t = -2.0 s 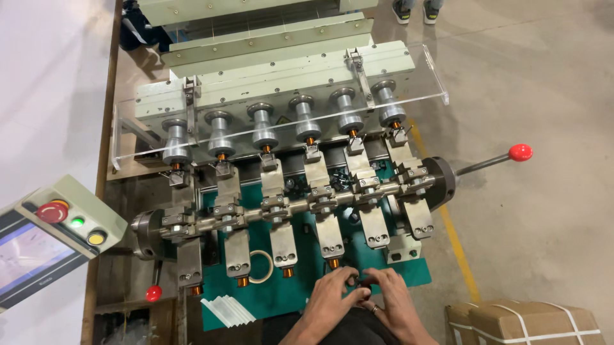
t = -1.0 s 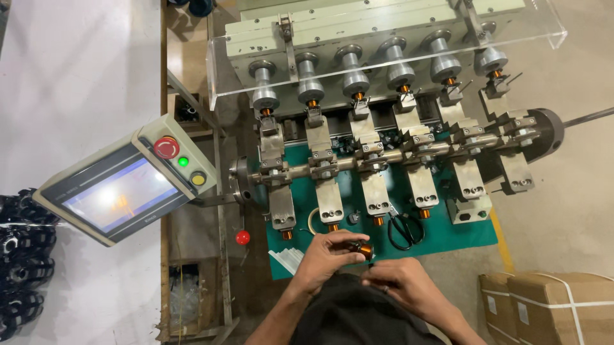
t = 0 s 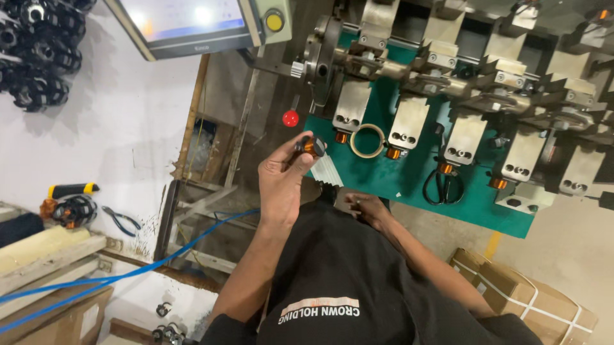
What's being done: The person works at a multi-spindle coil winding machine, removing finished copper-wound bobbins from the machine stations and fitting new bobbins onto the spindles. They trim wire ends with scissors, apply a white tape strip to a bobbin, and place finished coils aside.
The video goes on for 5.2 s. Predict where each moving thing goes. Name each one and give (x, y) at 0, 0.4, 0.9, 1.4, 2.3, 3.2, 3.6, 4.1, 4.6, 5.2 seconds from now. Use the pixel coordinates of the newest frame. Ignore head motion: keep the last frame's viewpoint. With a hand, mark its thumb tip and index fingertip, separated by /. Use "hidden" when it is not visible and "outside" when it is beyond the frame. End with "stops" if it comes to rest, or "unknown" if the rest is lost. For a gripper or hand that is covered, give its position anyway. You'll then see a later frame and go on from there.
copper-wound black bobbin: (311, 147) (300, 156) (381, 183) (409, 210) (387, 179) (399, 158) stops
copper-wound black bobbin: (446, 169) (446, 169) (446, 169) (446, 169) (446, 169) (415, 193) (411, 182) (419, 170) (422, 176) (407, 182)
white tape strip: hidden (345, 168) (393, 199) (425, 212) hidden hidden hidden hidden hidden hidden
left hand: (312, 158)/(308, 136) (303, 165)/(299, 147) (377, 186)/(383, 178) (417, 216)/(409, 207) (403, 180)/(394, 169) (417, 204)/(415, 189) (396, 190)/(410, 172) (391, 183)/(410, 160) (405, 187)/(416, 163) (393, 194)/(403, 159)
right hand: (347, 191)/(340, 193) (352, 170)/(350, 170) (401, 204)/(405, 212) (437, 196)/(441, 194) (431, 204)/(428, 197) (409, 211)/(418, 194) (406, 187)/(405, 172) (407, 181)/(407, 157) (414, 188)/(413, 186) (420, 195)/(408, 186)

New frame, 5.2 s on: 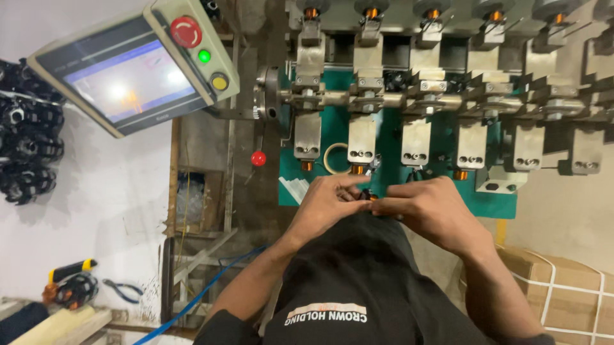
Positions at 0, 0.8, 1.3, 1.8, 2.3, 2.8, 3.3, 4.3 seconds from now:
copper-wound black bobbin: (367, 196) (247, 186) (253, 185) (300, 195) (358, 212) (355, 214) (354, 194) hidden
copper-wound black bobbin: (461, 174) (461, 174) (461, 174) (461, 174) (461, 174) (461, 174) (461, 174) (425, 184)
white tape strip: hidden hidden (312, 193) (333, 175) (369, 193) (366, 207) hidden hidden
left hand: (367, 208)/(368, 174) (255, 193)/(247, 178) (261, 191)/(255, 175) (313, 199)/(305, 184) (356, 209)/(360, 200) (372, 211)/(365, 205) (365, 200)/(357, 189) (421, 194)/(425, 171)
right hand: (391, 204)/(378, 198) (319, 203)/(318, 204) (306, 179)/(302, 175) (349, 195)/(350, 196) (374, 187)/(376, 188) (371, 210)/(372, 203) (439, 206)/(435, 203) (425, 202)/(437, 153)

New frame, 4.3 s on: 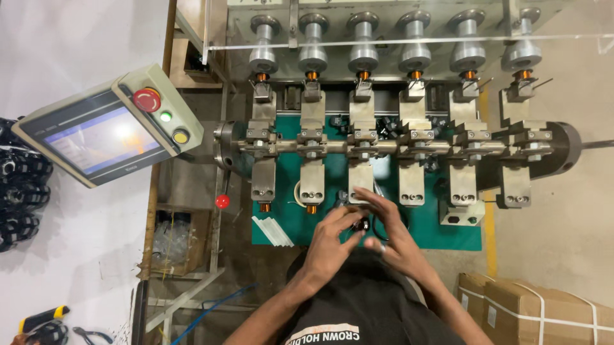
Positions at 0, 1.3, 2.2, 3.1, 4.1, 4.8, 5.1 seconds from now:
copper-wound black bobbin: (361, 224) (315, 240) (194, 235) (300, 250) (316, 236) hidden hidden
copper-wound black bobbin: (312, 209) (312, 209) (312, 209) (312, 209) (312, 209) (319, 224) (353, 243)
white tape strip: hidden hidden (282, 233) (309, 236) hidden hidden hidden
left hand: (364, 233)/(365, 211) (320, 245)/(324, 223) (199, 240)/(198, 226) (311, 256)/(312, 239) (325, 239)/(313, 227) (320, 231)/(308, 221) (363, 250)/(359, 236)
right hand: (363, 242)/(371, 196) (331, 236)/(323, 226) (287, 241)/(287, 243) (317, 236)/(316, 229) (360, 247)/(357, 250) (322, 234)/(323, 220) (362, 257)/(366, 240)

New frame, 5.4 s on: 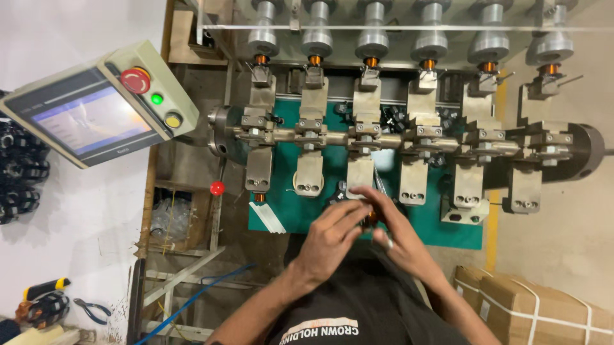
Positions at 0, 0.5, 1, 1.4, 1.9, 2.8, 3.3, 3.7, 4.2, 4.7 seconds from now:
copper-wound black bobbin: (368, 217) (345, 209) (347, 221) (227, 226) (159, 228) (223, 227) (311, 243) (358, 228) (339, 238) (291, 234)
white tape strip: hidden hidden hidden hidden (280, 217) (275, 215) (337, 219) (373, 216) hidden hidden
left hand: (362, 230)/(366, 206) (352, 221)/(358, 195) (356, 229)/(354, 201) (244, 227)/(242, 210) (182, 230)/(183, 216) (250, 228)/(250, 212) (330, 244)/(334, 232) (372, 229)/(368, 221) (344, 239)/(345, 240) (307, 232)/(298, 219)
right hand: (372, 241)/(369, 204) (361, 245)/(360, 239) (372, 221)/(362, 216) (305, 240)/(302, 245) (283, 226)/(283, 228) (282, 228)/(285, 230) (344, 217)/(347, 210) (374, 213)/(374, 211) (348, 255)/(345, 247) (273, 192)/(266, 196)

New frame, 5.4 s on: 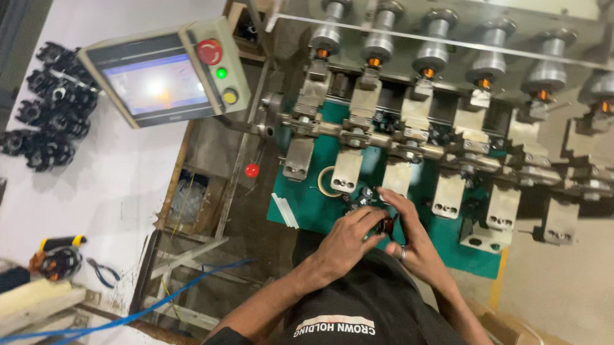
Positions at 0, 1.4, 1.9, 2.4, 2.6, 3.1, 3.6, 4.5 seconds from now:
copper-wound black bobbin: (383, 226) (410, 214) (324, 211) (210, 207) (225, 214) (263, 242) (339, 229) hidden
white tape strip: hidden hidden hidden (294, 215) (292, 210) (314, 233) (354, 229) hidden
left hand: (381, 237)/(385, 213) (400, 227)/(408, 205) (328, 222)/(325, 195) (224, 214)/(225, 201) (248, 218)/(248, 205) (294, 244)/(301, 239) (356, 236)/(348, 229) (367, 339)/(397, 280)
right hand: (381, 241)/(387, 199) (399, 242)/(393, 234) (345, 224)/(341, 226) (295, 221)/(296, 223) (301, 212)/(300, 211) (323, 232)/(323, 230) (359, 232)/(360, 225) (393, 254)/(378, 241)

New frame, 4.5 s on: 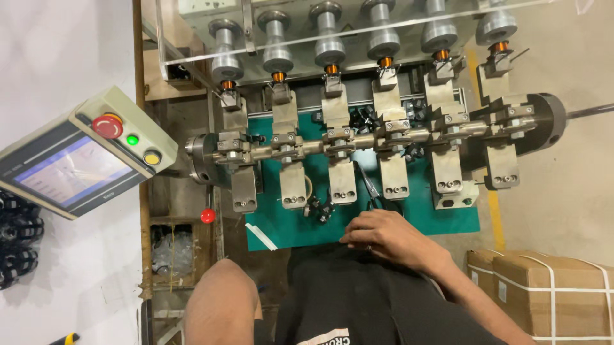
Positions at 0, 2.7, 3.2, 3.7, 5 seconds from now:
right hand: (363, 248)/(346, 241) (507, 167)/(487, 156) (507, 229)/(480, 219) (401, 227)/(401, 227) (361, 205)/(357, 203)

